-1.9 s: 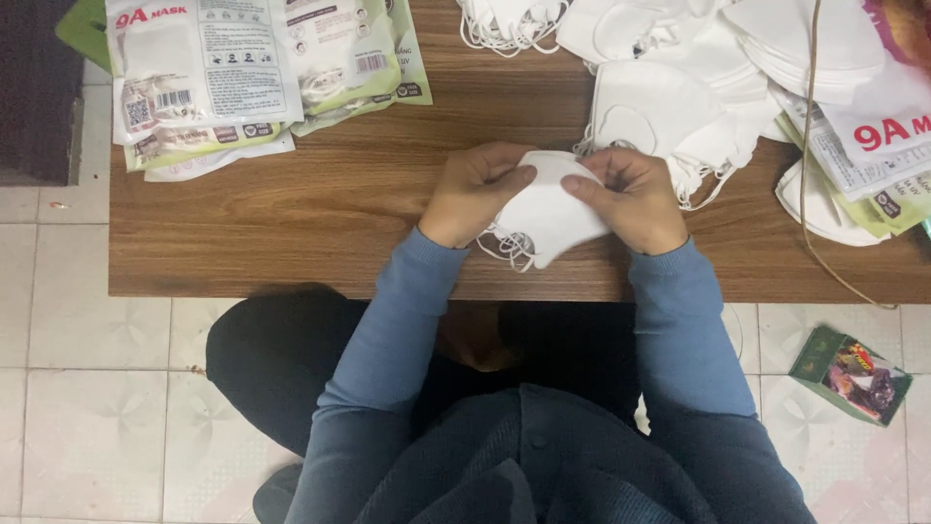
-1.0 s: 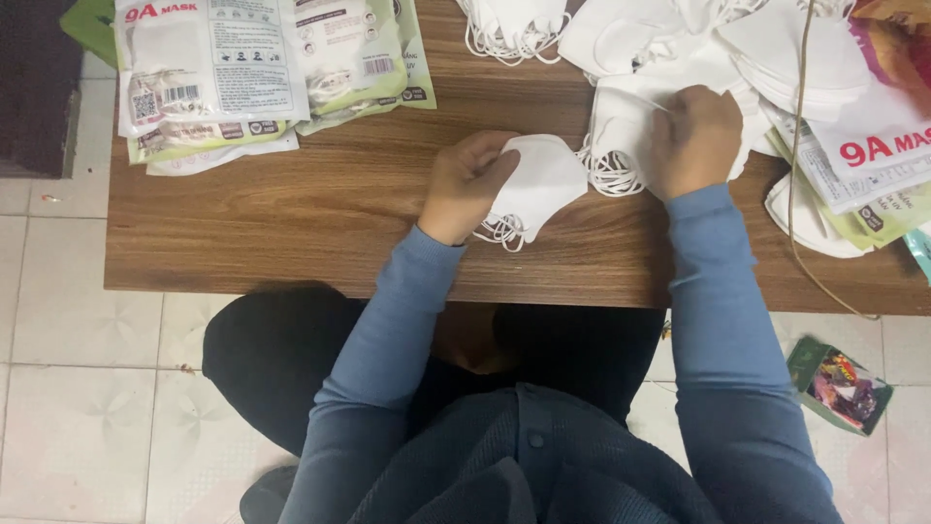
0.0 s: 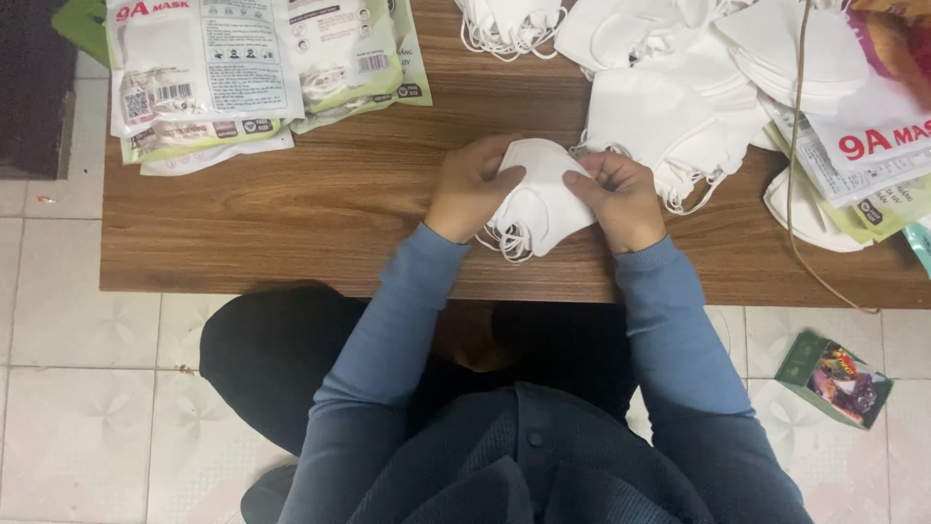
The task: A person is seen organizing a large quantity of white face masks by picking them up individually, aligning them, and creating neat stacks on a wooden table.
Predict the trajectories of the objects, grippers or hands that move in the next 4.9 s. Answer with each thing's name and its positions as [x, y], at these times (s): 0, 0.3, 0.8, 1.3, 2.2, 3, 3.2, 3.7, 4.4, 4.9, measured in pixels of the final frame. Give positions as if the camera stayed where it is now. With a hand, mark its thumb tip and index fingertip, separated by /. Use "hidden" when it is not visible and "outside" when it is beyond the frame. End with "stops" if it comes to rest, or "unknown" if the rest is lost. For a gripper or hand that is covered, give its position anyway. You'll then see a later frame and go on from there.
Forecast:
stack of white face masks: [527, 201] [534, 185] [530, 190] [528, 180] [532, 180] [522, 179] [520, 185] [530, 196] [528, 190] [526, 187]
white face mask: [544, 192] [543, 177] [540, 182] [538, 172] hidden hidden hidden hidden hidden hidden
white face mask: [643, 111] [643, 111] [632, 121] [659, 128] [557, 200] [533, 181] hidden hidden hidden hidden
white face mask: hidden hidden hidden hidden [665, 121] [647, 167] [574, 201] [553, 208] [552, 194] [545, 187]
white face mask: hidden hidden hidden hidden hidden hidden [641, 115] [641, 115] [628, 122] [672, 122]
left hand: [526, 164]/[525, 136] [502, 166]/[529, 159] [507, 173]/[525, 165] [514, 163]/[525, 155] [526, 160]/[530, 163] [511, 149]/[515, 155] [522, 150]/[524, 159] [536, 166]/[536, 169] [521, 159]/[522, 153] [516, 155]/[522, 155]
right hand: [559, 172]/[570, 166] [643, 112]/[671, 79] [657, 113]/[667, 100] [697, 107]/[705, 95] [598, 161]/[601, 148] [687, 152]/[704, 146] [604, 183]/[612, 174] [570, 183]/[577, 178] [660, 114]/[661, 96] [734, 113]/[747, 110]

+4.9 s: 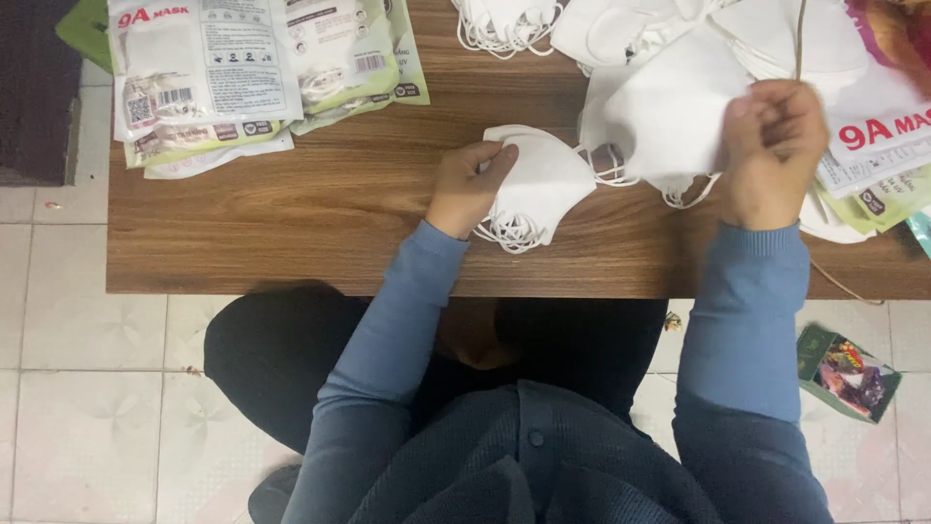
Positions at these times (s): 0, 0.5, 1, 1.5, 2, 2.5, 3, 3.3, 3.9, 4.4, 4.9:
white face mask: [672, 114] [561, 197] [555, 193] [549, 186] [536, 172] hidden hidden hidden hidden hidden hidden
white face mask: hidden [631, 103] [631, 103] [619, 115] [628, 174] [561, 197] [546, 183] [546, 187] hidden hidden hidden
white face mask: hidden hidden hidden hidden hidden [629, 108] [629, 108] [631, 116] [554, 199] stops
small bunch of white face masks: hidden hidden hidden hidden hidden [604, 33] [604, 33] [604, 33] [604, 33] [599, 21] [631, 109]
left hand: [515, 150]/[522, 150] [526, 149]/[532, 156] [523, 164]/[528, 156] [515, 158]/[517, 151] [516, 151]/[531, 148] [535, 156]/[541, 152] [504, 161]/[506, 104] [505, 168]/[528, 158] [523, 151]/[521, 159] [524, 163]/[524, 165] [524, 160]/[526, 165]
right hand: [736, 103]/[749, 100] [590, 170]/[590, 165] [634, 120]/[635, 109] [655, 101]/[653, 93] [658, 150]/[663, 139] [577, 174]/[584, 168] [619, 121]/[660, 58] [668, 97]/[670, 87] [586, 124]/[587, 115] [597, 66]/[597, 51] [615, 175]/[626, 164]

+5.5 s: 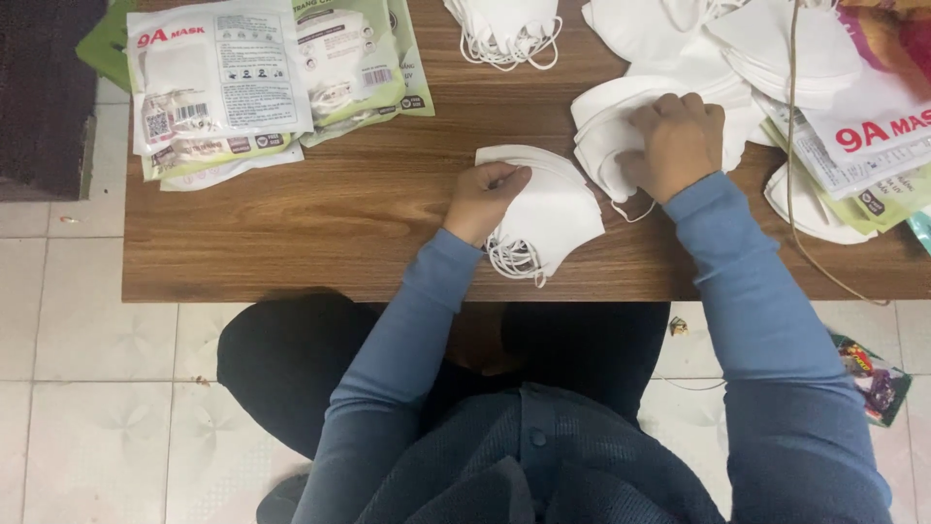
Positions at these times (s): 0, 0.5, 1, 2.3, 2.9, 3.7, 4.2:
white face mask: [617, 146] [629, 178] [570, 216] [557, 217] [555, 217] hidden hidden
white face mask: hidden hidden [617, 141] [617, 141] [619, 147] [569, 202] [562, 201]
right hand: [627, 157]/[633, 118] [637, 168]/[663, 138] [580, 192]/[593, 189] [613, 137]/[632, 112] [653, 148]/[664, 123] [591, 186]/[600, 175] [576, 181]/[587, 174]

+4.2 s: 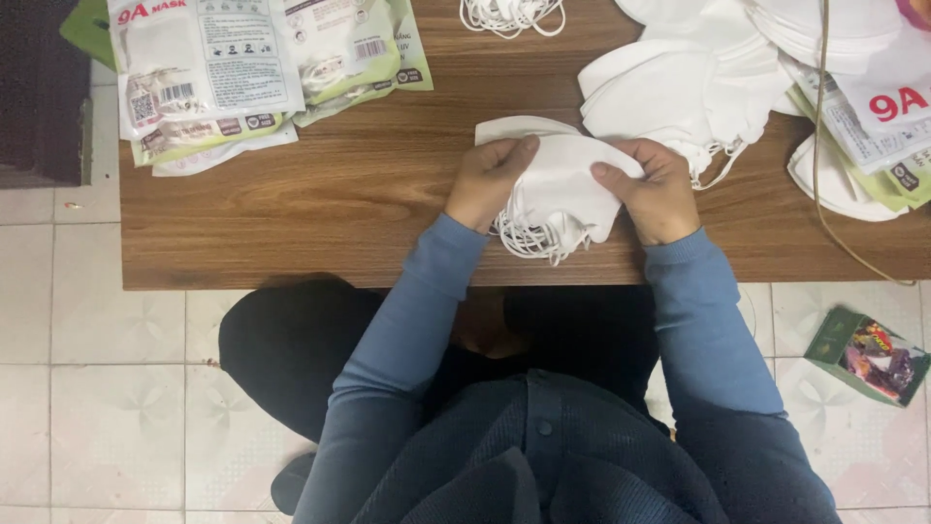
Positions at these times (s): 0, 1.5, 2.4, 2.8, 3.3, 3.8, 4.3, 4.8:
stack of white face masks: [531, 183] [531, 183] [531, 183] [531, 183] [517, 168] [570, 155] [670, 113] [641, 103]
white face mask: [647, 99] [685, 126] [563, 169] [579, 166] [441, 83] [454, 102] [524, 119] [504, 126]
left hand: [539, 136]/[541, 144] [529, 141]/[539, 125] [528, 138]/[529, 100] [552, 163]/[564, 136] [427, 82]/[431, 55] [434, 82]/[442, 73] [515, 98]/[518, 87] [497, 109]/[506, 100]
right hand: [589, 159]/[600, 151] [690, 111]/[732, 79] [583, 156]/[637, 116] [586, 162]/[624, 100] [495, 189]/[536, 116] [558, 172]/[584, 88] [656, 126]/[710, 61] [675, 115]/[725, 64]

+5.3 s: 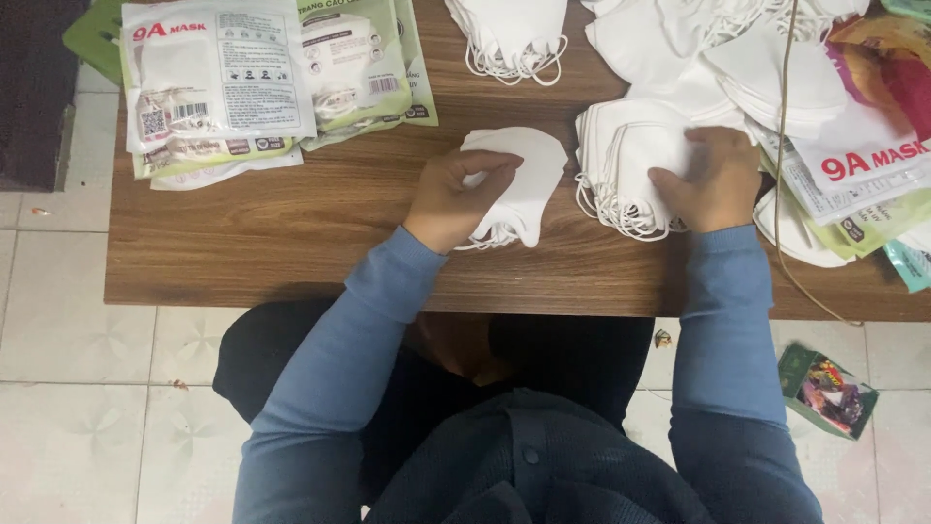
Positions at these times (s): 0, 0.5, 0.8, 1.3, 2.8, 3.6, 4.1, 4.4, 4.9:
white face mask: [655, 166] [663, 161] [584, 213] [538, 212] [513, 210] hidden hidden hidden hidden
white face mask: hidden hidden [655, 152] [655, 152] [582, 224] [547, 230] [528, 205] [535, 211] [527, 198]
white face mask: hidden hidden hidden hidden [649, 155] [649, 155] [649, 155] [639, 164] [634, 194]
left hand: [514, 161]/[520, 155] [508, 167]/[517, 161] [532, 180]/[523, 163] [517, 174]/[528, 173] [513, 174]/[513, 183] [529, 177]/[538, 192] [516, 170]/[514, 174] [518, 171]/[522, 178] [511, 169]/[510, 173]
right hand: [658, 170]/[690, 135] [692, 152]/[702, 143] [613, 187]/[628, 176] [660, 156]/[700, 127] [598, 205]/[605, 191] [560, 201]/[571, 198] [635, 158]/[654, 138] [642, 176]/[676, 133] [650, 180]/[672, 171]

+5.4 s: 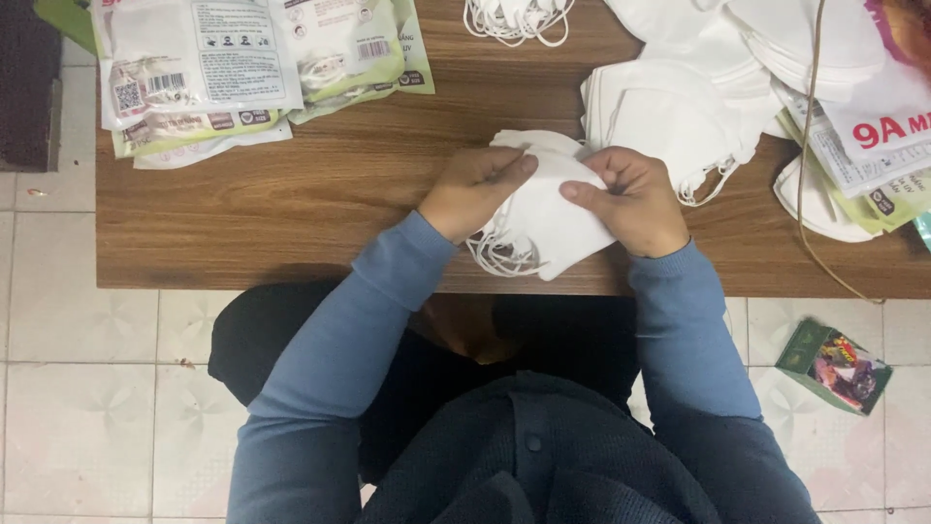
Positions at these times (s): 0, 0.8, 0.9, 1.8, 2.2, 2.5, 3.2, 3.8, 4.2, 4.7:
white face mask: [559, 210] [549, 191] [546, 190] hidden hidden hidden hidden hidden hidden hidden
white face mask: [666, 125] [650, 137] [650, 138] [556, 204] [545, 194] [553, 196] [545, 186] [516, 179] hidden hidden
white face mask: hidden hidden hidden [639, 113] [639, 113] [639, 113] [640, 113] [589, 185] [547, 191] [448, 88]
left hand: [538, 157]/[543, 164] [522, 155]/[521, 146] [521, 154]/[517, 143] [540, 152]/[546, 162] [522, 160]/[524, 161] [524, 160]/[522, 149] [517, 152]/[523, 163] [513, 140]/[522, 136] [535, 155]/[530, 142] [400, 70]/[365, 10]
right hand: [559, 185]/[573, 177] [655, 138]/[694, 94] [657, 137]/[685, 109] [562, 181]/[577, 170] [644, 105]/[654, 94] [643, 115]/[693, 55] [663, 119]/[685, 77] [604, 165]/[623, 153] [565, 168]/[581, 161] [508, 187]/[537, 133]

